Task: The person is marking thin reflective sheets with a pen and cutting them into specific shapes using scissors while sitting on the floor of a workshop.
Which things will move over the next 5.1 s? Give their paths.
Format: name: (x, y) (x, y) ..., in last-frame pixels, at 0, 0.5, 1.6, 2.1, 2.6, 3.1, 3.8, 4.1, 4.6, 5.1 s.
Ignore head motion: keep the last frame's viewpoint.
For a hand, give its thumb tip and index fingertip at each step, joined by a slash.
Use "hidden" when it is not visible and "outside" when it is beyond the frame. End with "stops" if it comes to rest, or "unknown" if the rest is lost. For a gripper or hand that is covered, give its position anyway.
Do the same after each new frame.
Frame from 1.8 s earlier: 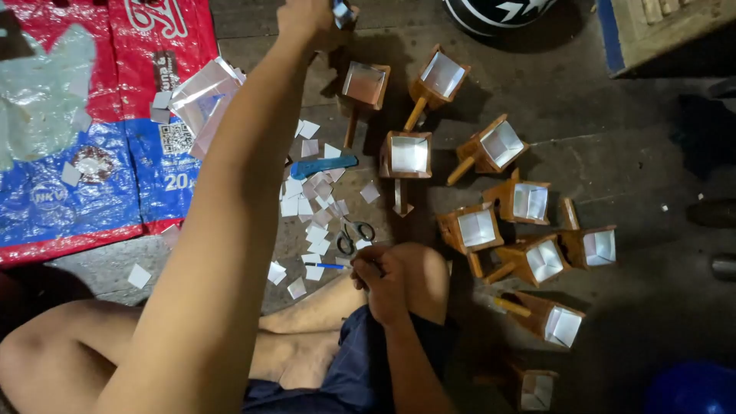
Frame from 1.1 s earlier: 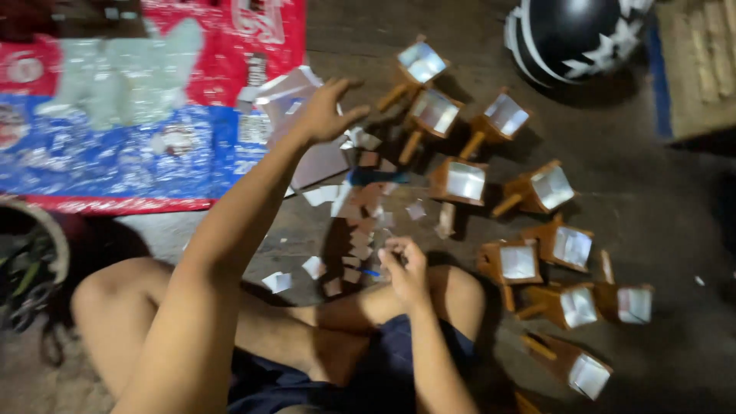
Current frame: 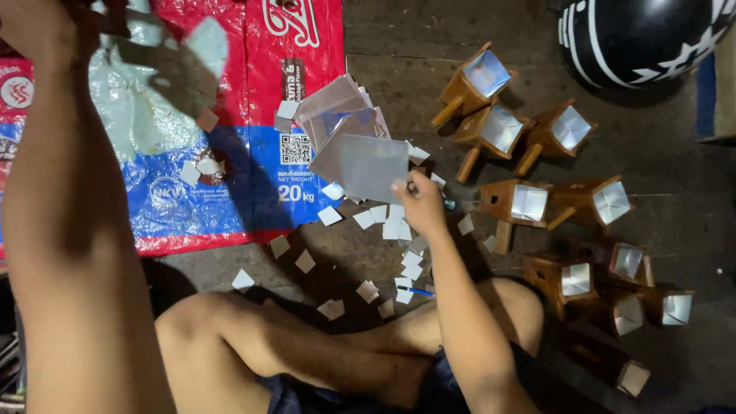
unlined wooden box with peg: (101, 18) (340, 245) (348, 279) (362, 271) (376, 263) stops
pinkish square reflective sheet: (373, 169) (463, 287) outside (394, 402) outside (363, 388) (357, 365) (368, 349) stops
blue pen: (417, 291) (417, 291) hidden hidden hidden hidden (412, 269) (417, 267) (416, 264) (412, 254)
left hand: outside (306, 245)/(314, 248) (344, 287)/(349, 251) (342, 271)/(330, 242) (329, 294)/(323, 276) (338, 272)/(328, 258) (342, 275)/(337, 258) (342, 273)/(339, 258) (345, 273)/(339, 258) (341, 261)/(334, 256)
right hand: (397, 189)/(400, 187) (450, 238)/(456, 240) (402, 310)/(410, 296) (427, 251)/(440, 240) (412, 272)/(416, 261) (407, 278)/(408, 270) (383, 271)/(392, 256) (388, 265)/(393, 252) (390, 262)/(393, 254) (386, 254)/(389, 249)

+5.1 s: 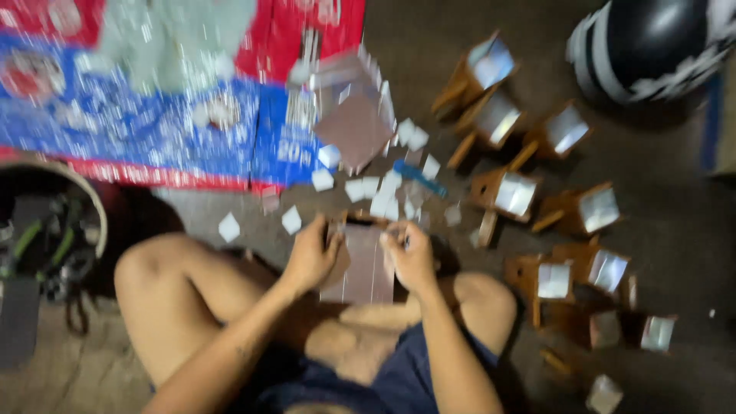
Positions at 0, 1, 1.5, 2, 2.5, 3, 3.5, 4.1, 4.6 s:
pinkish square reflective sheet: (360, 263) (375, 278) (383, 280) (387, 282) (389, 280) (385, 279) (387, 278) stops
left hand: (337, 236)/(331, 232) (347, 253)/(352, 238) (356, 251)/(356, 239) (354, 255)/(357, 247) (359, 255)/(360, 247) stops
right hand: (381, 239)/(384, 235) (398, 254)/(399, 245) (405, 251)/(406, 246) (410, 252)/(410, 247) (415, 250)/(414, 245) (412, 251)/(411, 248) (411, 249)/(411, 246) (411, 244)/(412, 239) (416, 244)/(415, 237)

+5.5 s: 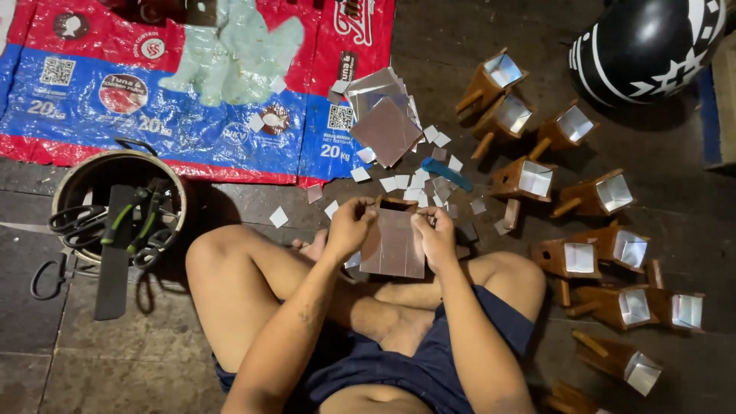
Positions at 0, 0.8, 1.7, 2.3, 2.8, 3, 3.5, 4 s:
left hand: (374, 214)/(374, 205) (372, 218)/(369, 208) (358, 213)/(361, 212) (357, 216)/(360, 217) (363, 214)/(362, 213) stops

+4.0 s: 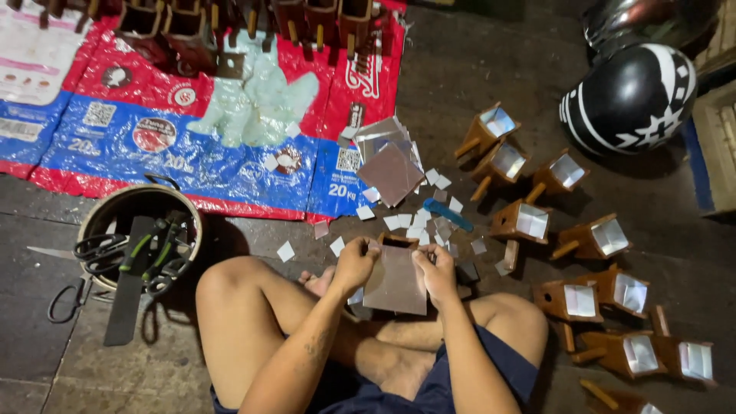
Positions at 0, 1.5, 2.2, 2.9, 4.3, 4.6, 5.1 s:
pinkish square reflective sheet: (396, 278) (393, 264) stops

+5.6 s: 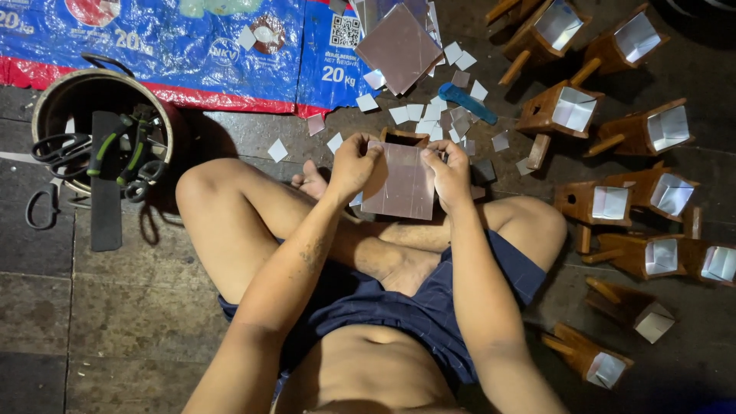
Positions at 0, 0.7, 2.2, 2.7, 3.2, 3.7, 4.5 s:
blue pen: (443, 156) (443, 155) (443, 159) (445, 160) (446, 160) (453, 159) (482, 183)
right hand: (423, 150)/(426, 146) (425, 154)/(427, 147) (423, 155)/(425, 149) (424, 157)/(427, 150) (422, 156)/(426, 149) (435, 154)/(444, 145) (505, 155)/(486, 153)

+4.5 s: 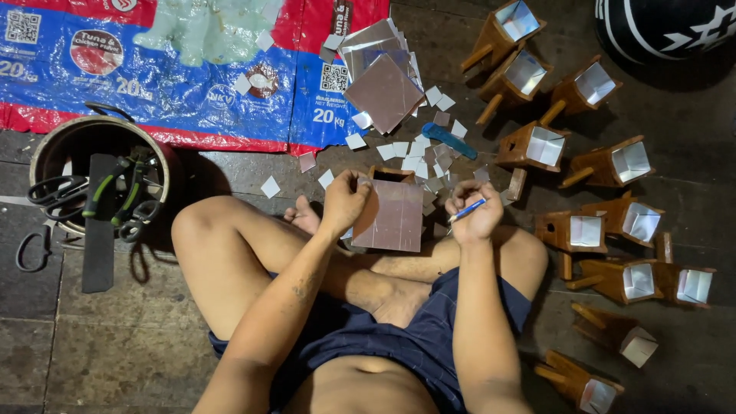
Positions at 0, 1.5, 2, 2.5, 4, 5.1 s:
blue pen: (467, 210) (393, 187) (393, 187) (394, 188) (430, 194) (429, 192)
right hand: (487, 184)/(469, 182) (378, 184)/(386, 184) (377, 185)/(385, 185) (381, 184)/(386, 185) (411, 188)/(420, 190) (411, 188)/(417, 189)

